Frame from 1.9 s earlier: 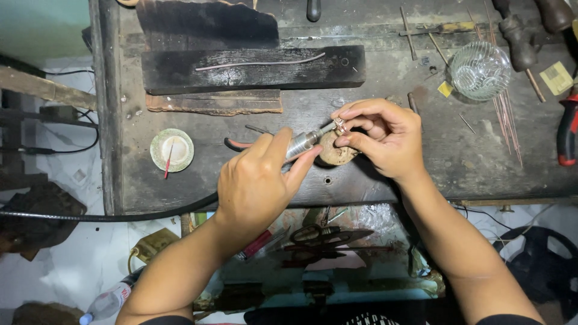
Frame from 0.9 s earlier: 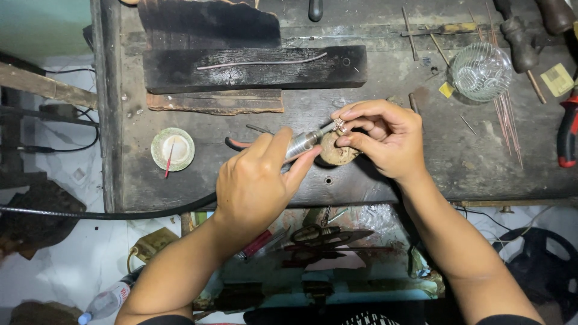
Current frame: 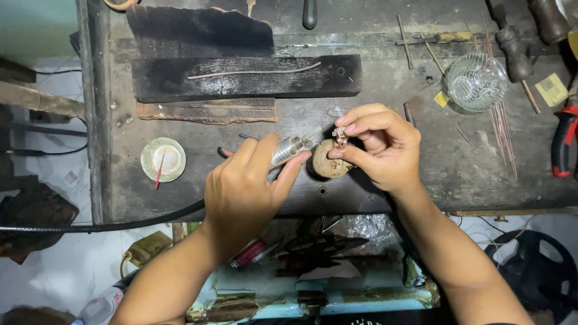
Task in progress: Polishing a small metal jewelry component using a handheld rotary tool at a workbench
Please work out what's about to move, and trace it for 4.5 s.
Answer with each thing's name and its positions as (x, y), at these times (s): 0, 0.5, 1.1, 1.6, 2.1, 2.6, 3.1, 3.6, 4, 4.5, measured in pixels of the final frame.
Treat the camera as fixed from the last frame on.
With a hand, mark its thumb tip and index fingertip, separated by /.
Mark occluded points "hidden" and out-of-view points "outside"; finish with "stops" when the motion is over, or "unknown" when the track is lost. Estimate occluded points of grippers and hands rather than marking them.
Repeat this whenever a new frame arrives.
silver rotary tool handpiece with black flexible shaft: (285, 150) (289, 156) (293, 157) (293, 157) (288, 153) (292, 156) (293, 158) (298, 162) stops
small ornate metal ring: (340, 136) (340, 136) (336, 138) (334, 138) (340, 135) (348, 127) (357, 127) (360, 125) (361, 124) (355, 126)
left hand: (305, 157)/(277, 146) (309, 159)/(281, 155) (311, 166)/(286, 147) (311, 166)/(287, 147) (307, 163)/(278, 154) (309, 167)/(287, 148) (312, 166)/(291, 148) (310, 172)/(296, 152) (310, 172)/(296, 152) (313, 176)/(297, 157)
right hand: (332, 153)/(351, 134) (333, 155)/(352, 131) (332, 153)/(346, 133) (330, 154)/(342, 133) (331, 151)/(351, 136) (338, 143)/(352, 118) (347, 140)/(362, 115) (354, 137)/(371, 113) (350, 138)/(367, 112) (351, 139)/(364, 119)

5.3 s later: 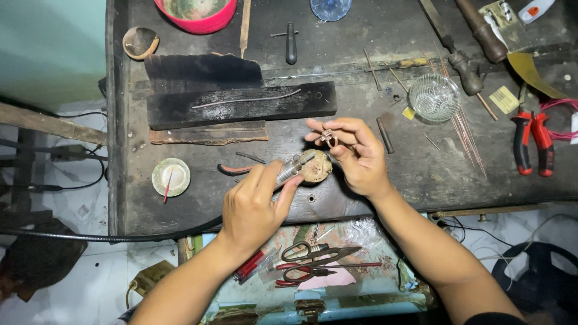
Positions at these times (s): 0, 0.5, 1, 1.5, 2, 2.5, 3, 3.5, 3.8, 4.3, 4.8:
small ornate metal ring: (329, 138) (332, 138) (323, 138) (318, 145) (315, 147) (314, 147) (315, 146) (309, 152) stops
left hand: (297, 180)/(283, 165) (297, 178)/(283, 163) (298, 179)/(282, 163) (298, 178)/(281, 162) (293, 178)/(277, 162) (290, 174)/(273, 159) (287, 173)/(272, 159) (294, 178)/(275, 165) stops
right hand: (333, 149)/(327, 126) (338, 150)/(331, 128) (323, 150)/(330, 131) (318, 153)/(328, 137) (318, 153)/(320, 137) (317, 154)/(319, 138) (316, 156)/(318, 133) (314, 155)/(316, 145) stops

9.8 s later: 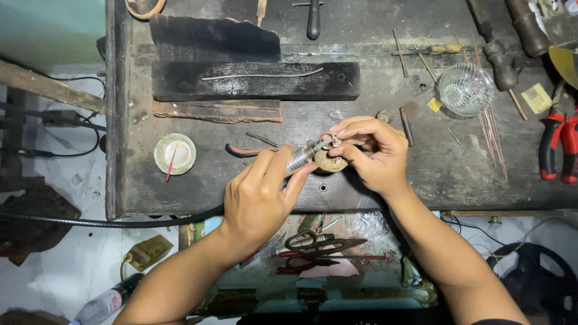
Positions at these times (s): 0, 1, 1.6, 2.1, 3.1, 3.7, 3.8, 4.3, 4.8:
right hand: (333, 145)/(343, 136) (333, 145)/(342, 136) (333, 146)/(342, 138) (334, 146)/(342, 138) (345, 148)/(339, 135) (342, 148)/(337, 136) (344, 148)/(337, 137) (343, 149)/(336, 138) (332, 149)/(332, 138)

